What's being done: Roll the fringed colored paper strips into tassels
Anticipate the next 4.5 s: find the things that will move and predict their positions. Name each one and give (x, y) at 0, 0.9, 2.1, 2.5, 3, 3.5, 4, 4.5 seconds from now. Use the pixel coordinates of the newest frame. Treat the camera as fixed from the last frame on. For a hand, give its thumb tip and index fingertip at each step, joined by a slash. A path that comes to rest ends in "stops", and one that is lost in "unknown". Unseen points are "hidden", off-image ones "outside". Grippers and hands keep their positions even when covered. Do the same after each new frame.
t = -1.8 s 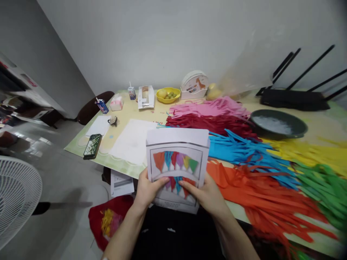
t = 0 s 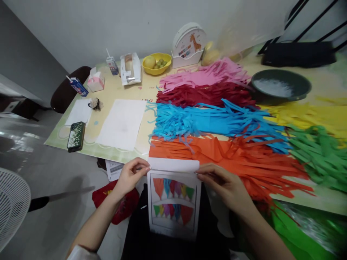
packaged tassel garland with printed card: (173, 199) (174, 207) (176, 208) (174, 209) (174, 209) (169, 204) (125, 199) (108, 185)
left hand: (150, 168)/(149, 164) (152, 176)/(162, 175) (161, 177)/(168, 175) (159, 176)/(167, 174) (159, 176)/(167, 175) (155, 180)/(159, 175) (116, 179)/(116, 177) (114, 159)/(114, 160)
right hand: (197, 176)/(197, 175) (201, 184)/(188, 179) (194, 181)/(184, 179) (192, 181)/(181, 178) (190, 181)/(179, 177) (187, 183)/(174, 176) (139, 173)/(134, 173) (115, 147)/(112, 148)

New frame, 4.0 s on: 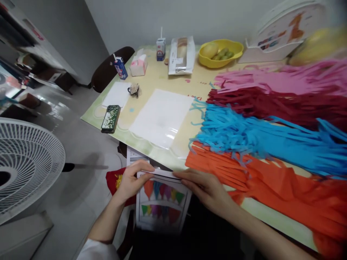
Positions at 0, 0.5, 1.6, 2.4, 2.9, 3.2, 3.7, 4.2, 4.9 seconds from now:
packaged tassel garland with printed card: (162, 200) (133, 173) (136, 178) outside outside outside outside outside outside
left hand: (152, 175)/(152, 172) (148, 151)/(146, 151) (145, 147)/(144, 146) (211, 190)/(217, 190) (214, 194)/(221, 195) (224, 204)/(236, 207) (269, 193)/(281, 189) (283, 193)/(299, 192) (274, 181)/(278, 173)
right hand: (183, 178)/(173, 175) (148, 138)/(145, 137) (157, 129)/(157, 121) (236, 195)/(242, 181) (241, 202)/(229, 196) (256, 216)/(244, 199) outside outside (308, 206)/(293, 200)

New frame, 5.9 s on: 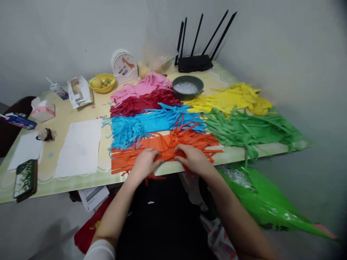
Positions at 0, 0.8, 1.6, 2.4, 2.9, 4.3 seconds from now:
orange fringed paper strip: (166, 149) (166, 150) (168, 149) (137, 138) (24, 181) (133, 151)
left hand: (163, 160)/(162, 157) (156, 157)/(159, 159) (162, 158)/(162, 159) (117, 146)/(117, 146) (87, 181)/(84, 180) (112, 157)/(120, 156)
right hand: (176, 156)/(176, 156) (175, 154)/(175, 156) (176, 154)/(176, 156) (171, 150)/(167, 147) (166, 167)/(162, 165) (161, 146)/(144, 148)

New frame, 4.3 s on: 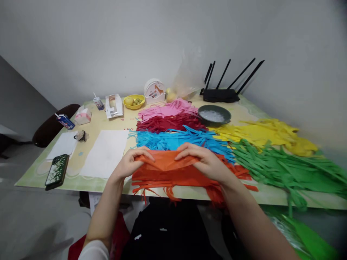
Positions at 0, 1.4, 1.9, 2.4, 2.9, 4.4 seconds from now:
orange fringed paper strip: (165, 162) (170, 176) (171, 174) (170, 172) (171, 174) (172, 176)
left hand: (145, 163)/(153, 164) (160, 171)/(156, 170) (160, 170)/(161, 169) (160, 171)/(160, 168) (160, 171)/(162, 169) (162, 167)/(170, 164)
right hand: (194, 163)/(177, 161) (180, 173)/(181, 172) (182, 172)/(179, 171) (180, 172)/(177, 167) (181, 172)/(177, 170) (171, 177)/(169, 178)

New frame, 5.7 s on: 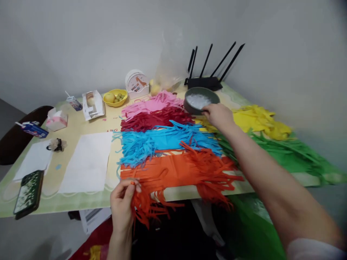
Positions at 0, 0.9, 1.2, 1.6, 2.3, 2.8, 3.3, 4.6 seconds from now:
orange fringed paper strip: (142, 201) (161, 199) (161, 199) (161, 200) (160, 194) (158, 191) (160, 194) (158, 196)
dark green bowl of clear fasteners: (201, 101) (218, 135) (216, 137) stops
left hand: (133, 183)/(136, 186) (167, 180)/(166, 185) (168, 181)/(167, 186) (162, 182)/(164, 187) (161, 176)/(162, 175) (156, 180)/(157, 182) (157, 183)/(158, 185) (156, 183)/(155, 179)
right hand: (203, 114)/(200, 114) (219, 140)/(216, 140) (210, 135)/(208, 135) (210, 134)/(208, 132) (177, 167)/(178, 166) (155, 182)/(157, 179) (158, 184)/(159, 180) (159, 180)/(157, 181)

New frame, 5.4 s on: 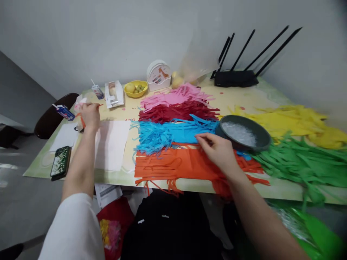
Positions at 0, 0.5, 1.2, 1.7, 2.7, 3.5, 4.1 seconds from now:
orange fringed paper strip: (84, 117) (103, 121) stops
blue fringed paper strip: hidden (186, 130) (189, 132) (186, 126) (169, 164) (178, 171) (177, 167)
left hand: (101, 109)/(101, 109) (181, 141)/(183, 138) (182, 136)/(181, 137) (182, 123)/(182, 124) (156, 164)/(158, 160) (157, 175)/(167, 175) (160, 165)/(160, 161)
right hand: (197, 139)/(193, 139) (195, 140)/(193, 141) (198, 134)/(196, 136) (183, 141)/(180, 132) (180, 164)/(167, 156) (199, 173)/(190, 175) (194, 167)/(191, 161)

